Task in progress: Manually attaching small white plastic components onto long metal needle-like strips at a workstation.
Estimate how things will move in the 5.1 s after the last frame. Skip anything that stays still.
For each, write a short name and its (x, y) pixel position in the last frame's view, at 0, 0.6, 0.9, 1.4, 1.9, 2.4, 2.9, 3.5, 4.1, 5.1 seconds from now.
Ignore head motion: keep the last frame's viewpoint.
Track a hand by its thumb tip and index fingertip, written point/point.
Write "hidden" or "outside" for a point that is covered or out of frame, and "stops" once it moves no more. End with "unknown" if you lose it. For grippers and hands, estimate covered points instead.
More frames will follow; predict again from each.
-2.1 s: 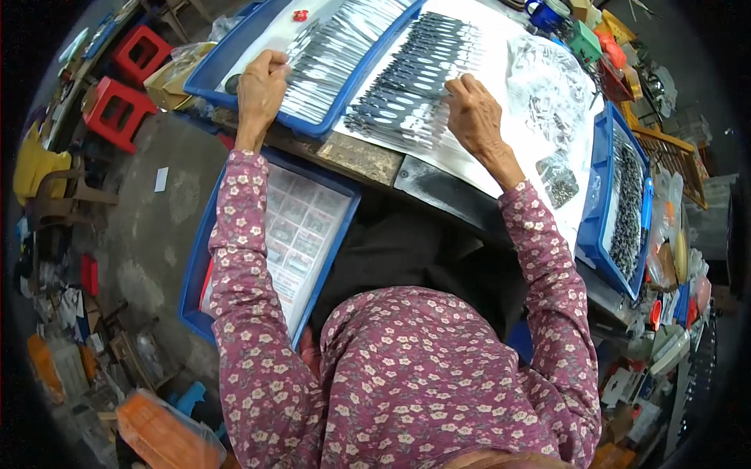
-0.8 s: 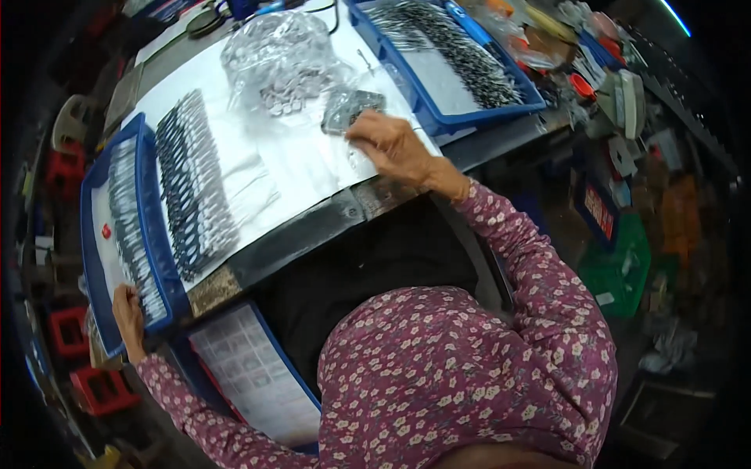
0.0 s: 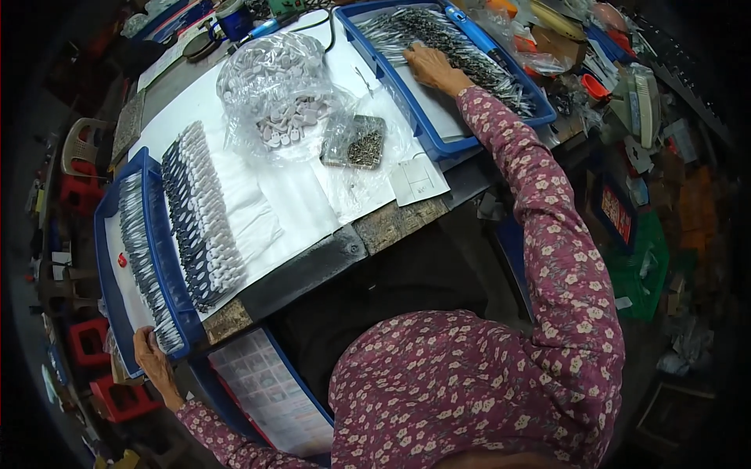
silver metal strip with needle tip: hidden (125, 333) (161, 344) (280, 363) (323, 294) (315, 319) (318, 320) (312, 331) (286, 280) (256, 316)
silver metal strip with dark fitting: hidden hidden hidden hidden (338, 265) (324, 314) (323, 319) (316, 330) (292, 281) (257, 310)
left hand: (147, 335)/(148, 333) (112, 361)/(113, 352) (108, 374)/(109, 358) (254, 327)/(250, 311) (310, 270)/(311, 266) (296, 287)/(298, 282) (301, 288)/(301, 285) (302, 301)/(306, 301) (289, 284)/(288, 279) (255, 319)/(256, 316)
right hand: (416, 67)/(407, 54) (408, 72)/(396, 56) (406, 63)/(406, 52) (361, 181)/(351, 176) (339, 272)/(335, 262) (310, 300)/(298, 273) (309, 302)/(299, 276) (310, 298)/(299, 291) (286, 269)/(283, 266) (255, 270)/(252, 256)

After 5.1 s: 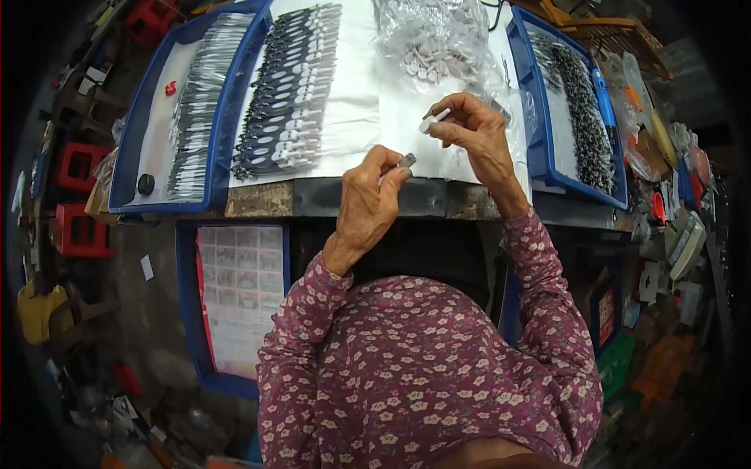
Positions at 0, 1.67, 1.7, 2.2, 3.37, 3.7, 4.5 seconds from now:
silver metal strip with needle tip: (400, 165) hidden hidden hidden (421, 224) (425, 211) hidden
small white plastic cap with stem: (432, 121) (413, 282) (414, 283) (414, 294) (434, 221) (441, 206) (447, 173)
left hand: (400, 168)/(398, 167) (408, 286)/(407, 278) (409, 288)/(408, 280) (410, 298)/(410, 289) (427, 229)/(426, 223) (434, 213)/(431, 210) (442, 180)/(442, 176)
right hand: (436, 123)/(435, 112) (419, 288)/(418, 280) (419, 289)/(418, 281) (418, 299)/(417, 291) (496, 156)/(491, 153) (491, 135)/(492, 133) (495, 130)/(493, 133)

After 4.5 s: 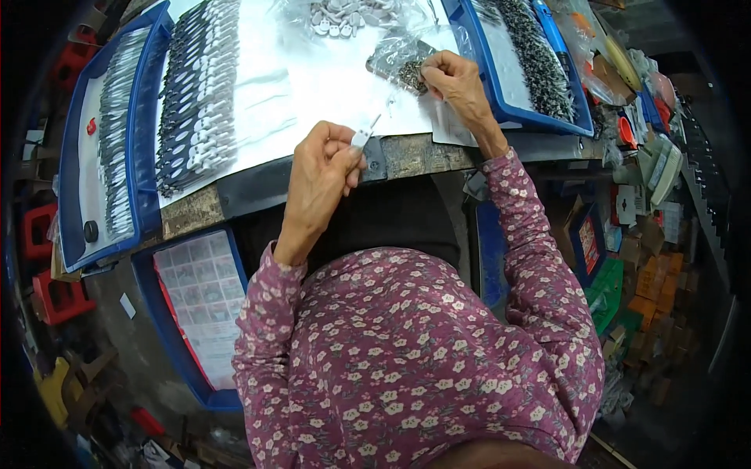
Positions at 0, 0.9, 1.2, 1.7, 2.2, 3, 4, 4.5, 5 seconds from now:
silver metal strip with needle tip: hidden hidden hidden (341, 163) (358, 155) (362, 158) hidden hidden hidden
small white plastic cap with stem: (361, 138) (356, 122) (358, 124) (366, 124) (371, 129) (377, 137) (372, 131) (359, 132) (359, 129)
left hand: (356, 149)/(356, 144) (357, 132)/(351, 129) (358, 130)/(352, 129) (361, 131)/(358, 129) (367, 126)/(363, 138) (371, 134)/(369, 145) (372, 132)/(366, 139) (360, 137)/(356, 139) (362, 137)/(357, 136)
right hand: (423, 72)/(422, 76) (368, 114)/(371, 109) (369, 112)/(369, 99) (377, 113)/(364, 113) (381, 115)/(369, 120) (386, 123)/(377, 128) (428, 73)/(428, 70) (421, 70)/(423, 68) (419, 66)/(421, 70)

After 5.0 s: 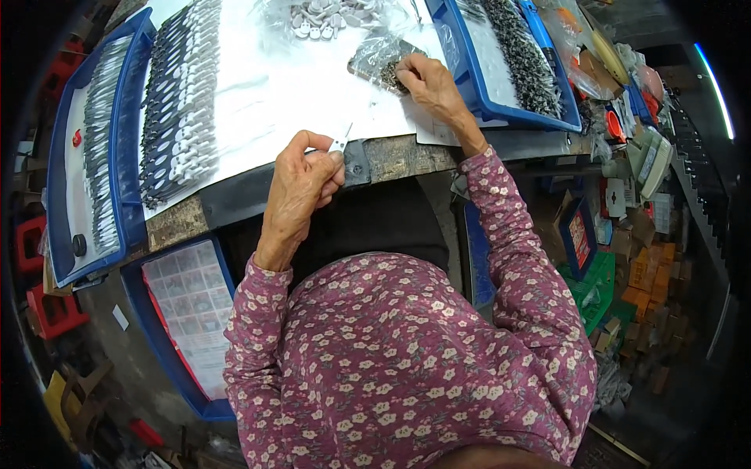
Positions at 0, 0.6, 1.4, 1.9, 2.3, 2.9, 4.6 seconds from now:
small white plastic cap with stem: (338, 145) (338, 141) (323, 148) (326, 149) (328, 147) (318, 158) hidden
left hand: (341, 155)/(336, 153) (343, 148)/(337, 146) (318, 160)/(314, 153) (320, 163)/(315, 152) (316, 166)/(313, 155) (319, 167)/(318, 164) (173, 233)/(174, 210)
right hand: (401, 72)/(404, 76) (394, 83)/(388, 84) (338, 148)/(330, 131) (338, 151)/(328, 132) (333, 151)/(334, 130) (324, 143)/(318, 146) (195, 219)/(173, 219)

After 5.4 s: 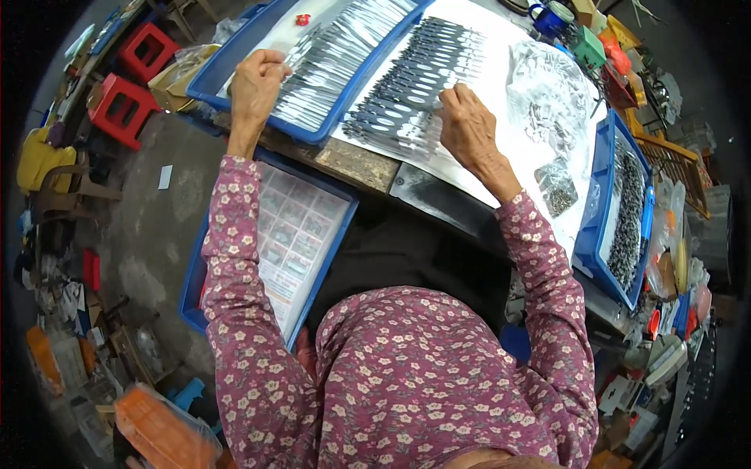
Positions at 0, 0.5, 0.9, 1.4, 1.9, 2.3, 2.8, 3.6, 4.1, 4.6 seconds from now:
silver metal strip with needle tip: hidden hidden hidden hidden (435, 6) (553, 66) (618, 155) (580, 218) (532, 218) (525, 222)
silver metal strip with dark fitting: hidden hidden hidden hidden hidden hidden (646, 174) (601, 211) (538, 223) (528, 224)
left hand: (280, 66)/(283, 61) (297, 80)/(308, 77) (309, 78)/(315, 72) (375, 58)/(385, 49) (426, 10)/(413, 3) (556, 58)/(550, 50) (627, 148)/(616, 130) (587, 197)/(583, 191) (544, 190)/(538, 192) (538, 194)/(532, 194)
right hand: (444, 113)/(446, 102) (451, 118)/(447, 105) (489, 137)/(491, 129) (626, 196)/(630, 193) (643, 188)/(643, 184) (642, 184)/(645, 178) (646, 187)/(647, 182) (600, 212)/(601, 195) (541, 208)/(542, 184) (534, 208)/(533, 188)

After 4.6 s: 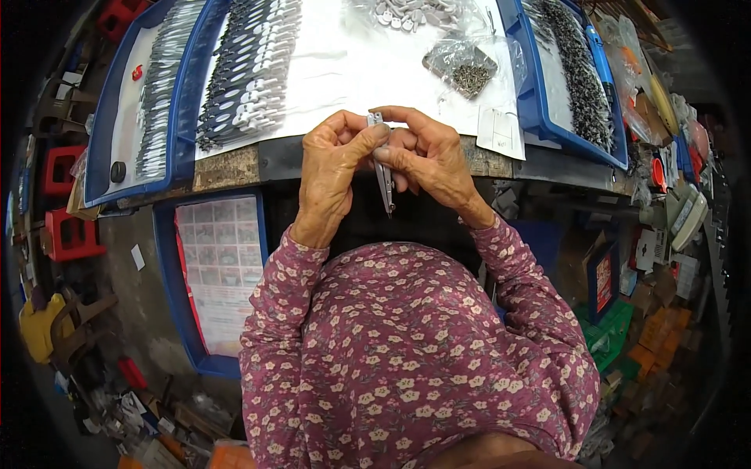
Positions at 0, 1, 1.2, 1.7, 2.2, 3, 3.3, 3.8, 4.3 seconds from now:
silver metal strip with needle tip: (381, 176) (378, 177) (384, 174) (406, 101) (398, 101) (371, 114) (376, 125) (383, 140) (377, 170)
silver metal strip with dark fitting: (387, 176) (385, 177) (390, 174) (415, 110) (405, 97) (377, 111) hidden hidden hidden
small white plastic cap with stem: hidden hidden hidden hidden hidden hidden (407, 108) (397, 135) (391, 167)
left hand: (381, 127)/(374, 130) (384, 131)/(380, 135) (396, 132)/(391, 138) (415, 111)/(408, 113) (394, 106)/(392, 105) (373, 122)/(366, 111) (381, 126)/(373, 117) (387, 146)/(380, 136) (379, 174)/(375, 165)
right hand: (382, 152)/(377, 118) (397, 135)/(380, 119) (405, 124)/(386, 117) (413, 101)/(406, 97) (424, 5)/(428, 6) (419, 28)/(414, 34) (415, 95)/(404, 100) (407, 124)/(400, 130) (398, 177)/(394, 160)

